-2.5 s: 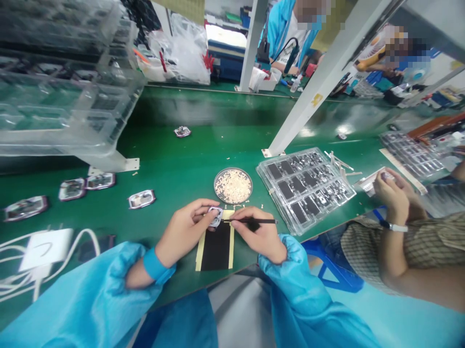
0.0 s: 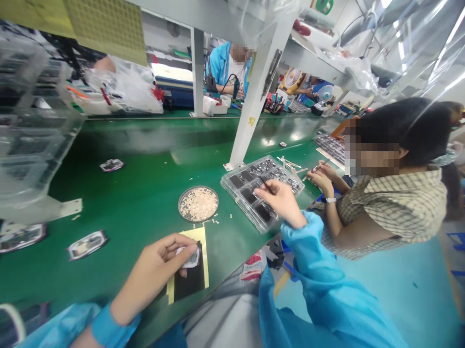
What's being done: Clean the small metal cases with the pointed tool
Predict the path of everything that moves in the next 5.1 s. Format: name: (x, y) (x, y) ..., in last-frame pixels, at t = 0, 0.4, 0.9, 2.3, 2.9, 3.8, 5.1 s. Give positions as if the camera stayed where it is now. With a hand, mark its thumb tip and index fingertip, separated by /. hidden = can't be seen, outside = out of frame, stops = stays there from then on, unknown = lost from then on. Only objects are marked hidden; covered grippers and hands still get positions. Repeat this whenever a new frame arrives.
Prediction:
black pointed tool: (266, 185) (209, 232) (220, 227) (216, 227) (215, 226) (211, 228) (204, 238)
small purple-edged metal case: (188, 256) (190, 263) (192, 261) (196, 240) (194, 238) (193, 242) (189, 240)
left hand: (201, 246)/(198, 249) (199, 248)/(200, 253) (196, 242)/(199, 248) (197, 248)/(198, 229) (197, 244)/(198, 228) (192, 245)/(198, 235) (188, 246)/(195, 234)
right hand: (256, 190)/(261, 190) (199, 246)/(198, 239) (207, 237)/(212, 241) (199, 246)/(208, 232) (198, 240)/(205, 232) (188, 244)/(197, 242) (197, 242)/(192, 242)

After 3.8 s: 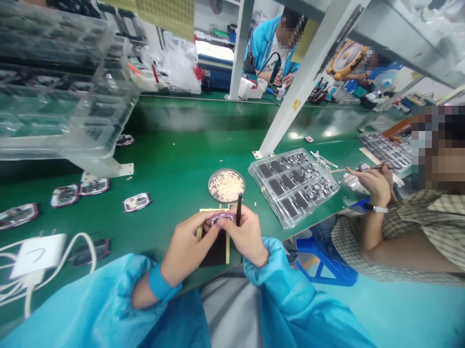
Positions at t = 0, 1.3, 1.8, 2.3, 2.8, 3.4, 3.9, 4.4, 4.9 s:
black pointed tool: (239, 210) (231, 217) (228, 215) (227, 206) (252, 197) (259, 200) (263, 199) (265, 197) (241, 206)
small purple-edged metal case: (221, 218) (216, 217) (213, 218) (205, 216) (197, 190) (148, 154) stops
small purple-edged metal case: (137, 202) (137, 202) (137, 202) (137, 202) (137, 202) (137, 202) (137, 202) (142, 203) (204, 215)
left hand: (220, 222)/(226, 214) (216, 221)/(222, 212) (214, 220)/(220, 212) (210, 215)/(217, 208) (196, 190)/(200, 181) (183, 195)/(180, 183) (67, 192)/(67, 189) (142, 214)/(142, 200) (209, 227)/(212, 209)
right hand: (217, 219)/(225, 219) (225, 220)/(220, 218) (223, 219)/(219, 216) (224, 206)/(222, 207) (244, 199)/(244, 200) (253, 204)/(248, 202) (258, 201)/(255, 200) (252, 201)/(252, 203) (232, 212)/(232, 208)

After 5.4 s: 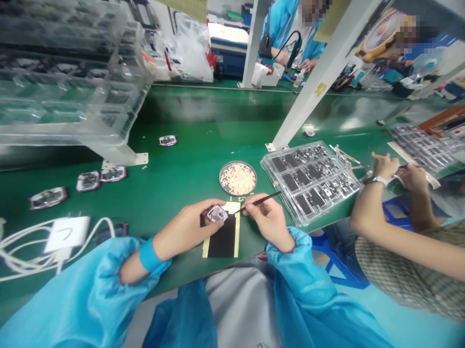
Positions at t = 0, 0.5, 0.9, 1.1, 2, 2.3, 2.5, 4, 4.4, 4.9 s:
black pointed tool: (258, 201) (249, 214) (249, 214) (248, 214) (264, 215) (335, 171) (323, 146) (240, 206) stops
left hand: (221, 220)/(226, 206) (219, 214)/(225, 208) (219, 214)/(227, 206) (219, 214)/(227, 205) (220, 216)/(226, 205) (219, 215)/(217, 193) (221, 214)/(219, 194) (224, 223)/(225, 201) stops
right hand: (247, 204)/(248, 204) (235, 217)/(232, 215) (236, 216)/(232, 215) (236, 217)/(232, 215) (258, 222)/(253, 228) (321, 170)/(309, 176) (318, 151)/(319, 151) (227, 217)/(230, 222) stops

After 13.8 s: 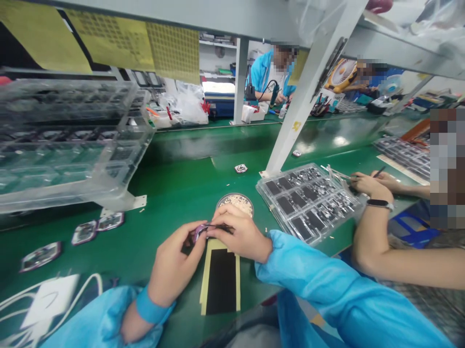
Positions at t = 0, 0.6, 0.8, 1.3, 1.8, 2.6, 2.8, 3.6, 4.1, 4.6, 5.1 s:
black pointed tool: (220, 227) (242, 199) (238, 204) (269, 227) (264, 230) (253, 246) (255, 248) (267, 249) (271, 244) (263, 242) (270, 244)
small purple-edged metal case: (200, 231) (198, 228) (194, 212) (175, 180) stops
small purple-edged metal case: (240, 168) (240, 168) (240, 168) (240, 168) (222, 181) (224, 250) (225, 251) (231, 247) (224, 241) (228, 255) (229, 255)
left hand: (204, 234)/(204, 226) (201, 228)/(198, 226) (197, 209)/(195, 207) (229, 173)/(224, 166) (237, 188)/(233, 181) (224, 249)/(227, 242) (224, 248)/(228, 242) (227, 252)/(231, 238) (220, 242)/(222, 232) (227, 252)/(234, 243) (229, 252)/(234, 245)
right hand: (209, 233)/(209, 228) (238, 201)/(234, 200) (230, 203)/(229, 205) (260, 235)/(261, 243) (261, 229)/(256, 227) (240, 254)/(238, 249) (240, 255)/(239, 251) (251, 251)/(259, 250) (253, 243)/(260, 243) (246, 248)/(251, 244) (254, 248)/(262, 245)

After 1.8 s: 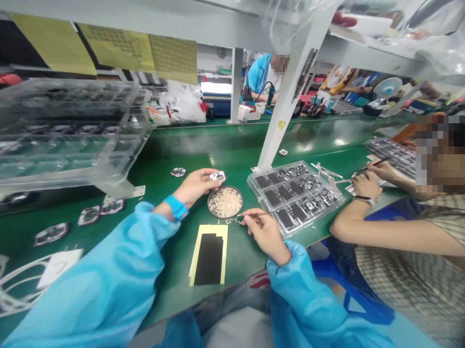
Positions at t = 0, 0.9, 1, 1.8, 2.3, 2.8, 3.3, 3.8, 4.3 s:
black pointed tool: (249, 218) (237, 230) (239, 231) (248, 232) (252, 229) (247, 228) (251, 228) (244, 236) (243, 236)
small purple-edged metal case: (217, 177) (216, 240) (216, 241) (222, 237) (216, 231) (219, 244) stops
left hand: (226, 181)/(224, 175) (212, 233)/(216, 228) (213, 233)/(217, 228) (213, 234)/(218, 224) (208, 226)/(211, 219) (215, 236)/(222, 230) stops
right hand: (246, 217)/(243, 216) (225, 237)/(223, 233) (225, 237)/(224, 234) (235, 234)/(241, 233) (237, 228)/(243, 228) (232, 233)/(237, 230) (237, 232)/(244, 229) (230, 239)/(233, 237) (228, 241)/(231, 237)

